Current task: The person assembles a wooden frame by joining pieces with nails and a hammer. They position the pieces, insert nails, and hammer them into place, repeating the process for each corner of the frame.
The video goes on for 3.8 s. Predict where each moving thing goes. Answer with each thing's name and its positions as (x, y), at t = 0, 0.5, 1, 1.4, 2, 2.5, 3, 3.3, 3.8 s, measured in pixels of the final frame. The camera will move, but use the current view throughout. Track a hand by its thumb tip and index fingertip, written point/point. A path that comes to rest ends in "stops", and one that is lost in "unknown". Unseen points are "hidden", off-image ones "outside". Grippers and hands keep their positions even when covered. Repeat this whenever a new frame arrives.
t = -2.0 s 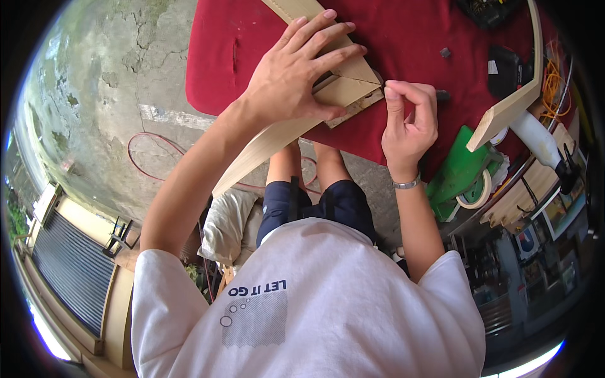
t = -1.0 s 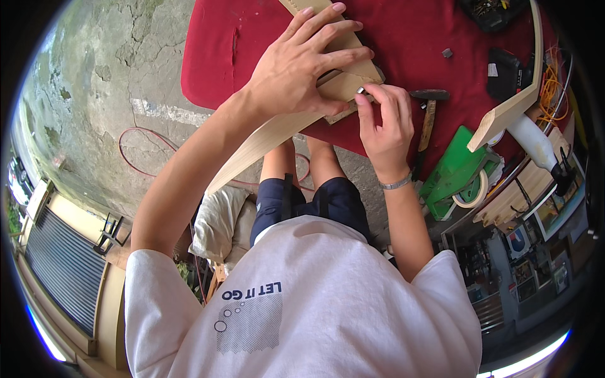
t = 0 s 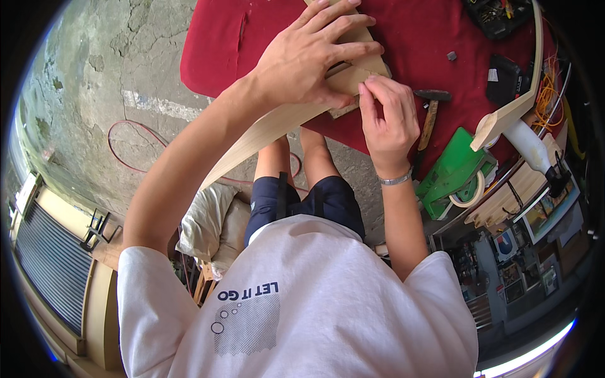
right hand: (363, 84)/(369, 77) (359, 73)/(361, 61) (359, 70)/(363, 59) (356, 72)/(361, 61) stops

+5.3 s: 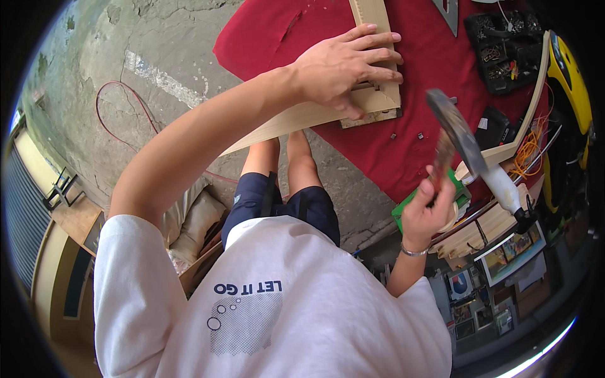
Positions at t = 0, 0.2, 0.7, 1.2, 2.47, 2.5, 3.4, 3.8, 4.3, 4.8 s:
wooden-handled hammer: (444, 151) (419, 157) (408, 130) (442, 179) (438, 148) stops
L-shaped wooden frame half: (378, 98) (382, 99) (378, 99) (382, 97) (374, 100) (375, 104) (199, 58) (210, 60) (267, 48) (292, 65)
left hand: (358, 105)/(402, 81) (361, 108)/(405, 83) (361, 104)/(405, 78) (361, 106)/(413, 73) (341, 125)/(359, 88) (339, 127)/(358, 89) (164, 104)/(209, 74) (172, 99)/(219, 75) (230, 60)/(257, 70) (258, 73)/(268, 103)
right hand: (424, 176)/(434, 166) (405, 170)/(414, 160) (404, 161)/(412, 156) (411, 177)/(413, 171) (410, 176)/(432, 168) (411, 174)/(435, 165) (283, 83)/(275, 0) (291, 94)/(285, 9) (312, 120)/(336, 49) (318, 133)/(354, 70)

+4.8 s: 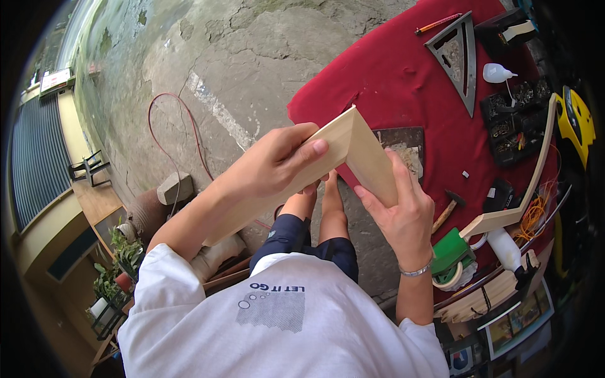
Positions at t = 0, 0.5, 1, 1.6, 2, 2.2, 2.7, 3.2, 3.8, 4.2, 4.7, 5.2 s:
wooden-handled hammer: (444, 215) (444, 215) (444, 215) (444, 215) (444, 215) (444, 215) (444, 215) (444, 215) (441, 221) (418, 210) (415, 204) (429, 210)
L-shaped wooden frame half: (350, 136) (305, 158) (395, 171) (396, 160) (403, 154) stops
small metal V-nail: (436, 204) (436, 204) (436, 204) (421, 198) (414, 181) (410, 176) (409, 168) hidden hidden hidden hidden hidden
left hand: (330, 138)/(328, 159) (226, 221)/(272, 123) (375, 180)/(402, 162) (379, 173)/(400, 156) (401, 186)/(410, 176) (401, 182)/(407, 173) (399, 174)/(403, 172) (402, 173)/(404, 171) stops
right hand: (358, 188)/(389, 146) (397, 119)/(441, 76) (430, 210)/(435, 205) (426, 198)/(425, 194) (415, 183)/(414, 180) (411, 180)/(410, 178) (412, 173)/(414, 168) (424, 213)/(432, 208) (421, 237)/(427, 238) (403, 231)/(406, 230) (404, 228)/(405, 228) (412, 232)/(413, 230)

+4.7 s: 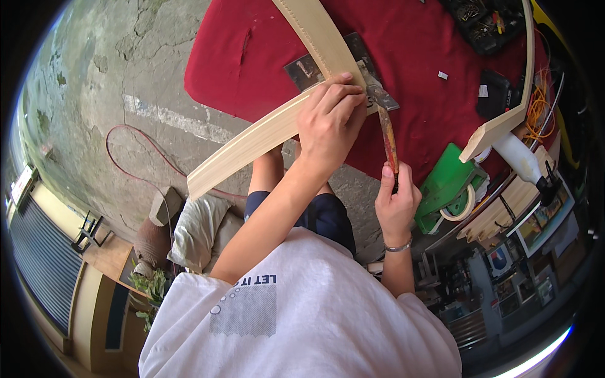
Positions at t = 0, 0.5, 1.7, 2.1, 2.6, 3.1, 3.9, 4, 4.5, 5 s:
wooden-handled hammer: (388, 132) (408, 135) (407, 162) (400, 151) (450, 164) (393, 133) (424, 137) stops
L-shaped wooden frame half: (342, 73) (342, 73) (346, 94) (345, 92) (348, 87) (348, 91) (344, 91) (344, 90) hidden hidden
left hand: (361, 101)/(360, 98) (361, 101)/(360, 98) (351, 106)/(367, 80) (351, 104)/(367, 79) (352, 104)/(365, 76) (350, 105)/(367, 78) (326, 121)/(339, 76) (321, 120)/(344, 79) unknown
right hand: (385, 165)/(388, 164) (396, 169)/(398, 164) (395, 181)/(396, 175) (390, 172)/(394, 170) (414, 185)/(413, 186) (389, 164)/(392, 169) (404, 166)/(418, 153) (401, 165)/(407, 152) unknown

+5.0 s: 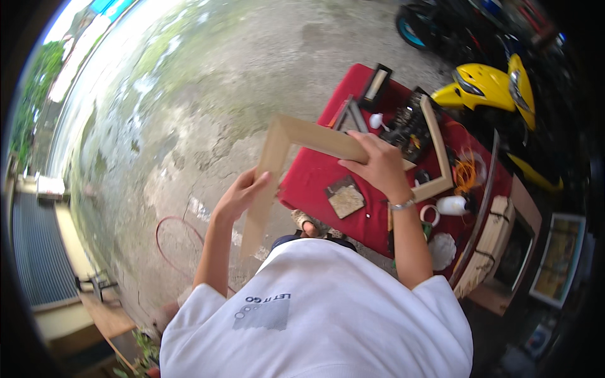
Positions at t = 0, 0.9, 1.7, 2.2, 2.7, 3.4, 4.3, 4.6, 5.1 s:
L-shaped wooden frame half: (287, 132) (239, 210) (222, 186) (212, 188) (236, 230) (286, 246) (288, 246) (287, 246) (277, 236)
L-shaped wooden frame half: (446, 182) (447, 179) (393, 153) (329, 96) (314, 119) (306, 130) (323, 151) stops
left hand: (265, 169)/(276, 170) (241, 243)/(231, 220) (208, 210)/(204, 194) (206, 211)/(200, 198) (214, 225)/(223, 212) (265, 231)/(282, 227) (270, 228)/(285, 227) (272, 227)/(286, 226) (263, 216)/(278, 214)
right hand: (341, 161)/(350, 130) (436, 158)/(446, 149) (385, 151)/(383, 138) (324, 123)/(319, 121) (337, 141)/(335, 134) (327, 148)/(324, 140) (343, 190)/(342, 175) (351, 223)/(350, 185) (343, 220)/(348, 183)

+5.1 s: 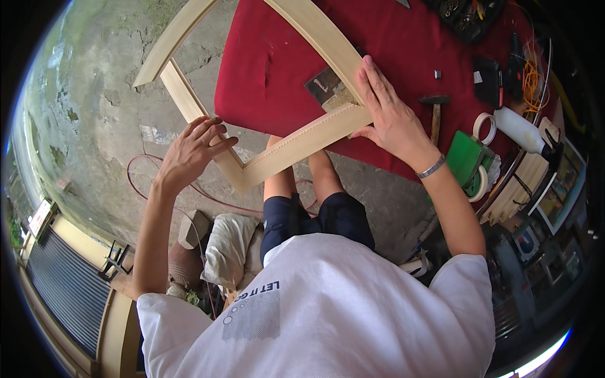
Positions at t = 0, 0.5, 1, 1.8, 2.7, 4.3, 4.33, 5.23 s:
L-shaped wooden frame half: (243, 178) (243, 177) (239, 171) (262, 190) (270, 193) (273, 189) stops
L-shaped wooden frame half: (291, 8) outside outside outside outside outside outside (273, 7)
left hand: (211, 152)/(234, 139) (155, 102)/(145, 94) (134, 60)/(150, 59) (125, 94)/(146, 91) (134, 97)/(145, 92) (354, 129)/(375, 79) stops
right hand: (353, 132)/(361, 66) (356, 130)/(364, 70) (350, 122)/(351, 68) (354, 130)/(357, 101) (363, 128)/(364, 102) (374, 117)/(396, 90) (372, 117)/(390, 93) (399, 134)/(401, 127)

